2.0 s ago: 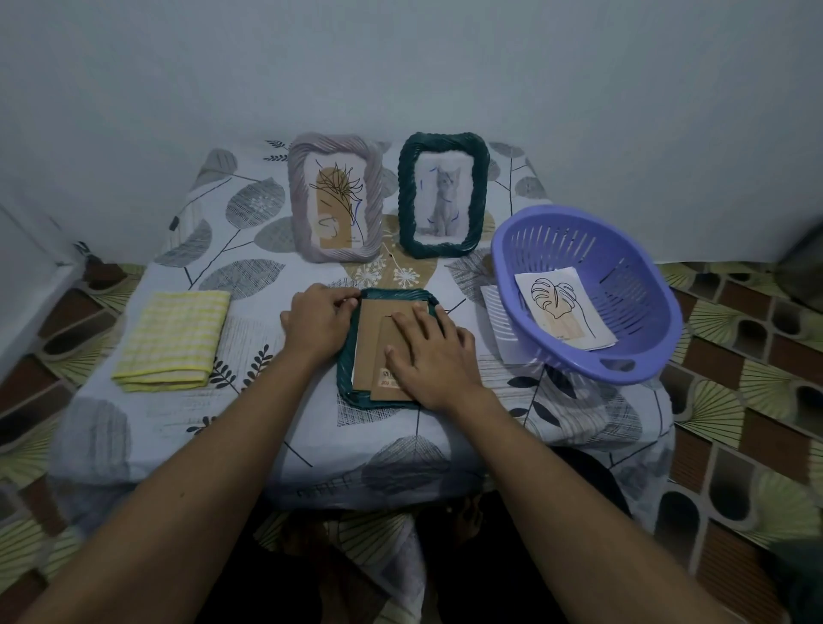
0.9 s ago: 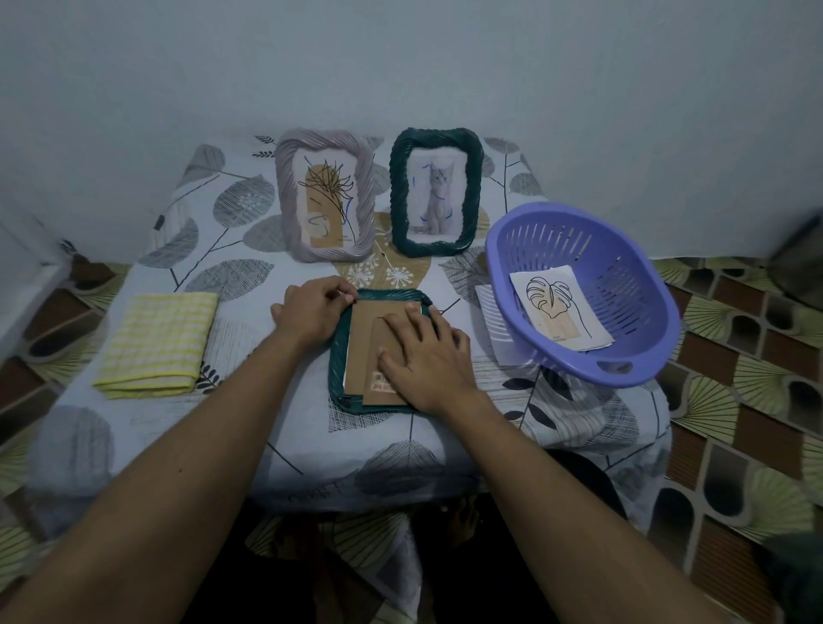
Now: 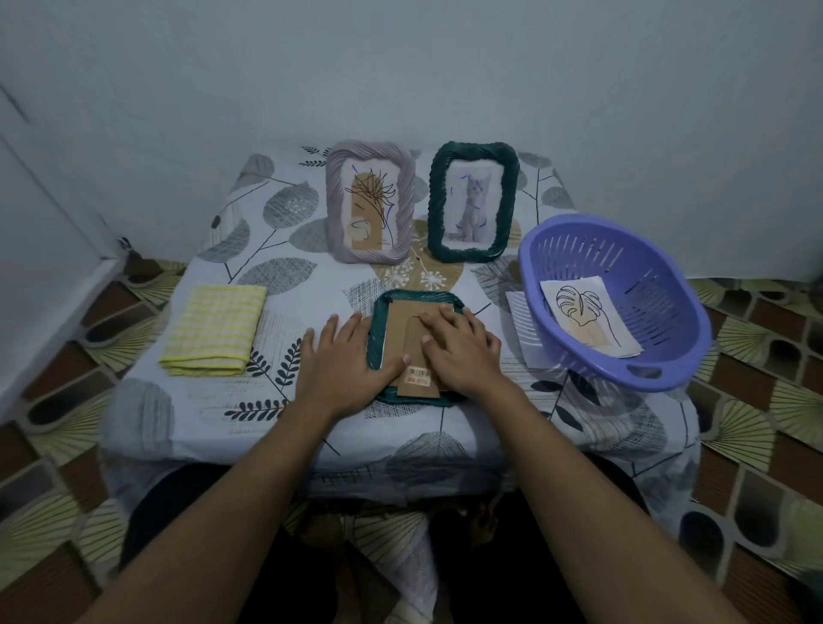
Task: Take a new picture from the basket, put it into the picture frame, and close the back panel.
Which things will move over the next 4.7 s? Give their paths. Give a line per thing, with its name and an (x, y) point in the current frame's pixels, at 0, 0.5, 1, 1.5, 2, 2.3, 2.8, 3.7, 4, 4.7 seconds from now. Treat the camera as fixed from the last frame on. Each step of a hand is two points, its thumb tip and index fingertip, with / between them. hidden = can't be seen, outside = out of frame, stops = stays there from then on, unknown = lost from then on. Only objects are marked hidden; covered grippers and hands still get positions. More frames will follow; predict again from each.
left hand: (408, 353)/(369, 312) (407, 353)/(369, 313) (408, 354)/(369, 311) (409, 354)/(369, 312) (410, 354)/(370, 311) (405, 351)/(371, 292) (390, 388)/(393, 350) (392, 367)/(394, 363) (385, 342)/(377, 319) (405, 356)/(374, 313)
right hand: (425, 334)/(420, 314) (455, 317)/(465, 298) (453, 316)/(461, 299) (456, 315)/(461, 304) (433, 334)/(431, 311) (432, 335)/(431, 312) (433, 335)/(432, 313) (433, 336)/(432, 312) (432, 335)/(431, 312) (455, 326)/(444, 314)

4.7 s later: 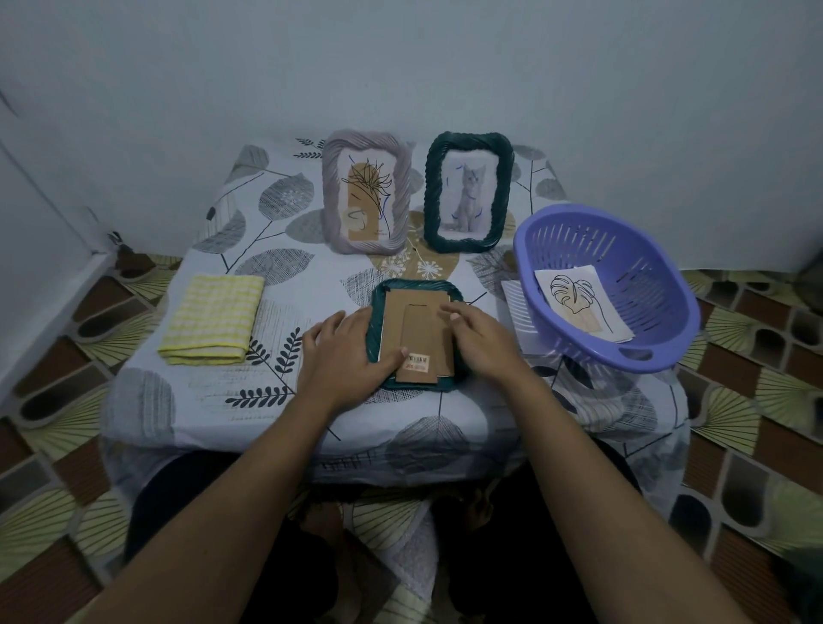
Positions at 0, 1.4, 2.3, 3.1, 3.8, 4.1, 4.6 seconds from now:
green picture frame with rose drawing: (417, 335) (417, 335) (417, 335) (355, 321) (387, 335) (390, 340) (394, 338)
left hand: (403, 343)/(371, 301) (403, 344)/(368, 303) (405, 344)/(371, 316) (316, 295)/(318, 277) (342, 325)/(349, 315) (339, 335)/(341, 326) (351, 327)/(346, 321)
right hand: (452, 314)/(441, 303) (454, 364)/(454, 339) (442, 351)/(439, 334) (370, 347)/(368, 324) (416, 324)/(409, 305) (424, 329)/(435, 312) (429, 328)/(435, 315)

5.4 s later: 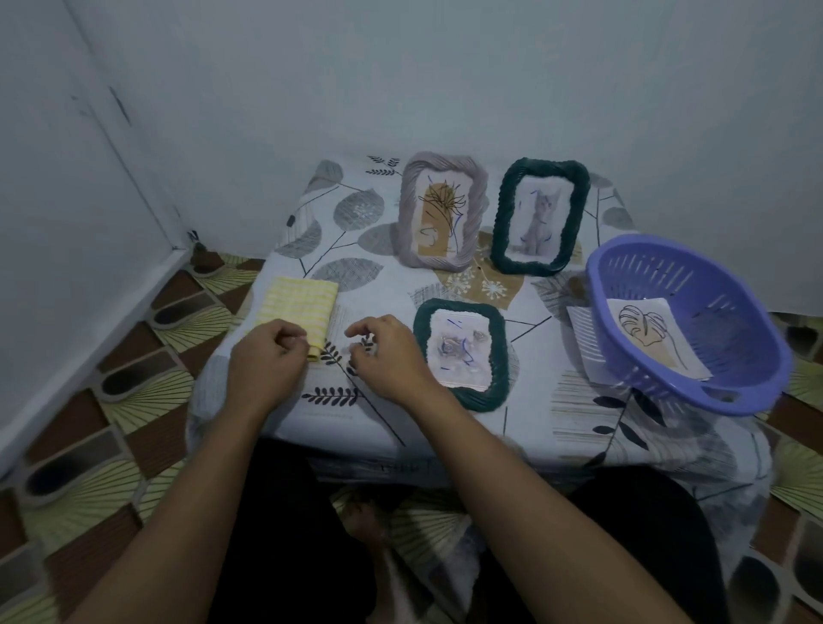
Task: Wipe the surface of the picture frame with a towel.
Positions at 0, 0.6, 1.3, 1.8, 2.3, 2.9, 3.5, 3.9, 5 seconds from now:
green picture frame with rose drawing: (460, 351) (460, 351) (460, 351) (460, 351) (460, 351) (462, 354) (469, 339) (485, 316) (485, 304)
yellow checked towel: (297, 313) (295, 319) (358, 332) (345, 330) (340, 342) (351, 360) (361, 363) (410, 357) (397, 371)
left hand: (298, 338)/(303, 338) (289, 308)/(283, 309) (341, 314)/(347, 284) (323, 250)/(327, 274) (290, 262)/(295, 266) (429, 316)/(413, 301) (431, 304)/(425, 290) (498, 375)/(494, 320) (476, 374)/(476, 313)
right hand: (353, 347)/(345, 336) (304, 338)/(310, 327) (389, 263)/(384, 286) (378, 247)/(393, 264) (416, 296)/(409, 286) (493, 345)/(511, 343) (506, 312)/(507, 309) (529, 290)/(514, 274) (527, 275)/(514, 257)

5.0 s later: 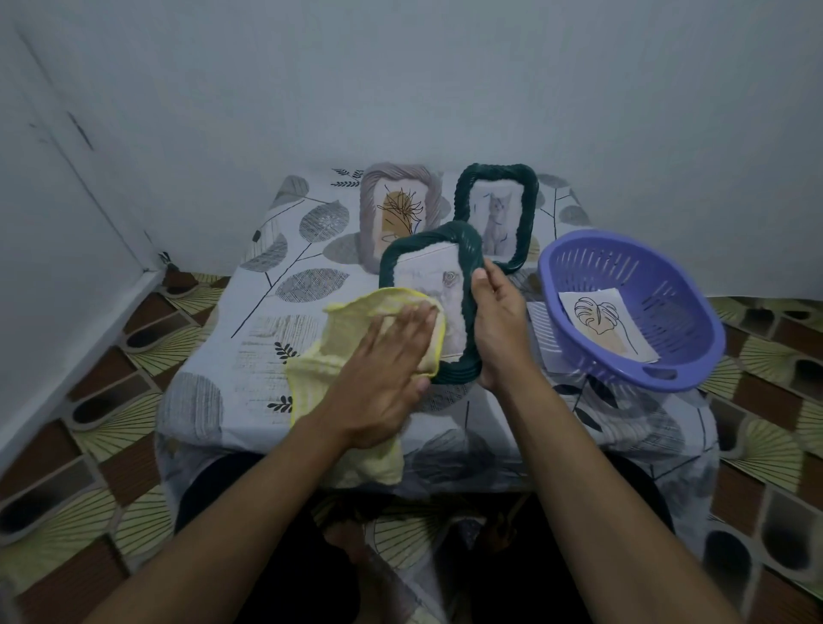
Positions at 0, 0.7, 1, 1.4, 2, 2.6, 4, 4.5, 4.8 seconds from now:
green picture frame with rose drawing: (431, 302) (418, 311) (404, 323) (417, 312) (405, 312) (417, 313) (404, 320) (398, 326) (408, 316)
yellow checked towel: (354, 373) (352, 378) (347, 383) (367, 412) (367, 413) (364, 400) (361, 390) (357, 391) (368, 402)
left hand: (428, 369)/(427, 312) (399, 349)/(407, 300) (369, 279)/(349, 245) (372, 318)/(375, 323) (349, 303)/(364, 321) (404, 339)/(371, 290) (388, 298)/(344, 252) (397, 287)/(365, 239) (404, 325)/(375, 267)
right hand: (472, 273)/(459, 257) (461, 285)/(447, 270) (448, 292)/(435, 276) (467, 279)/(463, 259) (444, 278)/(444, 253) (456, 281)/(450, 260) (440, 284)/(432, 263) (431, 288)/(416, 267) (445, 279)/(436, 261)

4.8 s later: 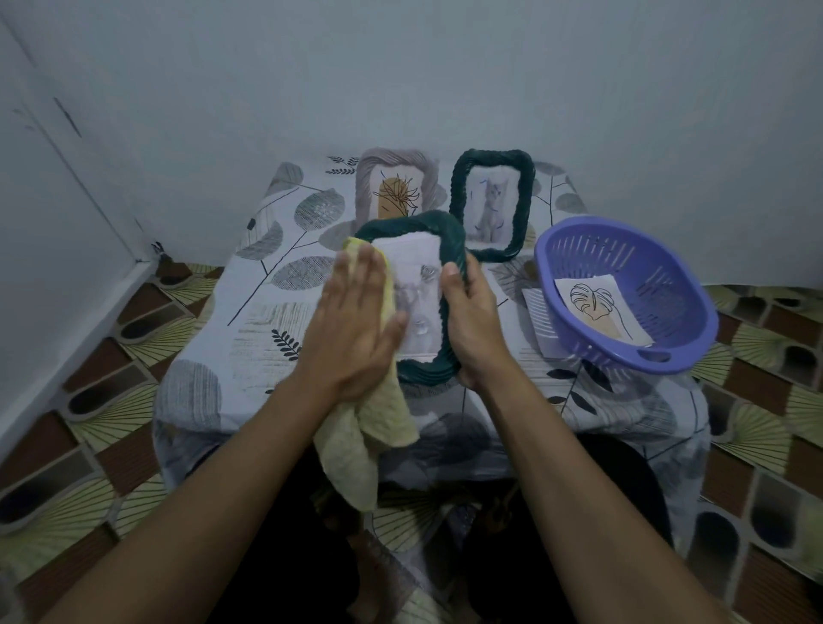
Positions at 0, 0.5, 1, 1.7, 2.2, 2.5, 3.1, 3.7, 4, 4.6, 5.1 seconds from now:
green picture frame with rose drawing: (406, 299) (418, 354) (399, 304) (397, 316) (398, 313) (403, 314) (404, 307) (391, 308) (425, 299) (429, 306) (421, 283)
yellow checked towel: (366, 386) (351, 391) (372, 381) (359, 394) (369, 391) (373, 382) (384, 382) (371, 373) (379, 369) (369, 374) (392, 387)
left hand: (402, 309)/(372, 252) (366, 286)/(362, 304) (317, 274)/(323, 284) (379, 270)/(333, 237) (364, 279)/(312, 249) (420, 333)/(407, 278) (421, 317)/(399, 264) (388, 275)/(346, 242) (429, 332)/(443, 286) (340, 259)/(358, 285) (328, 284)/(336, 288)
right hand: (442, 264)/(433, 246) (427, 295)/(407, 282) (472, 279)/(436, 279) (456, 277)/(426, 283) (461, 278)/(432, 284) (465, 275)/(436, 294) (466, 269)/(439, 283) (453, 260)/(421, 283) (487, 266)/(454, 277) (495, 248)/(463, 262) (474, 245)/(461, 244)

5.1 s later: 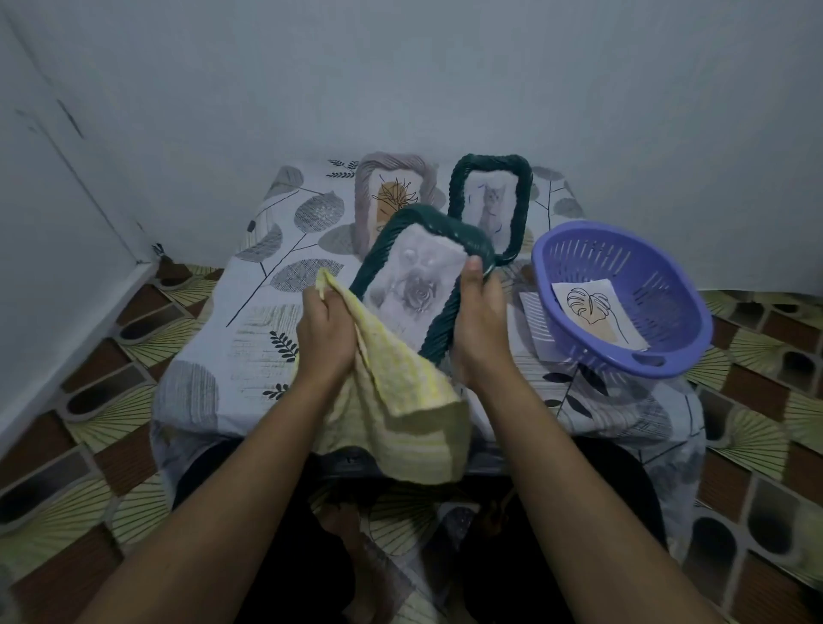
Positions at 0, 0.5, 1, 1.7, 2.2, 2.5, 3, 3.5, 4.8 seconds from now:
green picture frame with rose drawing: (418, 286) (407, 328) (416, 320) (403, 326) (412, 316) (426, 306) (422, 334) (422, 322) (420, 298)
yellow checked towel: (388, 389) (371, 380) (393, 371) (377, 386) (386, 376) (393, 386) (380, 373) (389, 361) (380, 376)
left hand: (326, 286)/(334, 290) (367, 279)/(364, 254) (386, 265)/(360, 222) (372, 273)/(346, 221) (373, 289)/(353, 240) (393, 283)/(365, 235) (360, 260)/(368, 264) (343, 254)/(346, 303) (409, 287)/(365, 244)
right hand: (470, 249)/(458, 247) (446, 268)/(427, 275) (455, 271)/(437, 287) (432, 275)/(412, 303) (455, 258)/(436, 293) (468, 244)/(441, 260) (437, 266)/(414, 281) (495, 260)/(452, 279) (483, 266)/(462, 259)

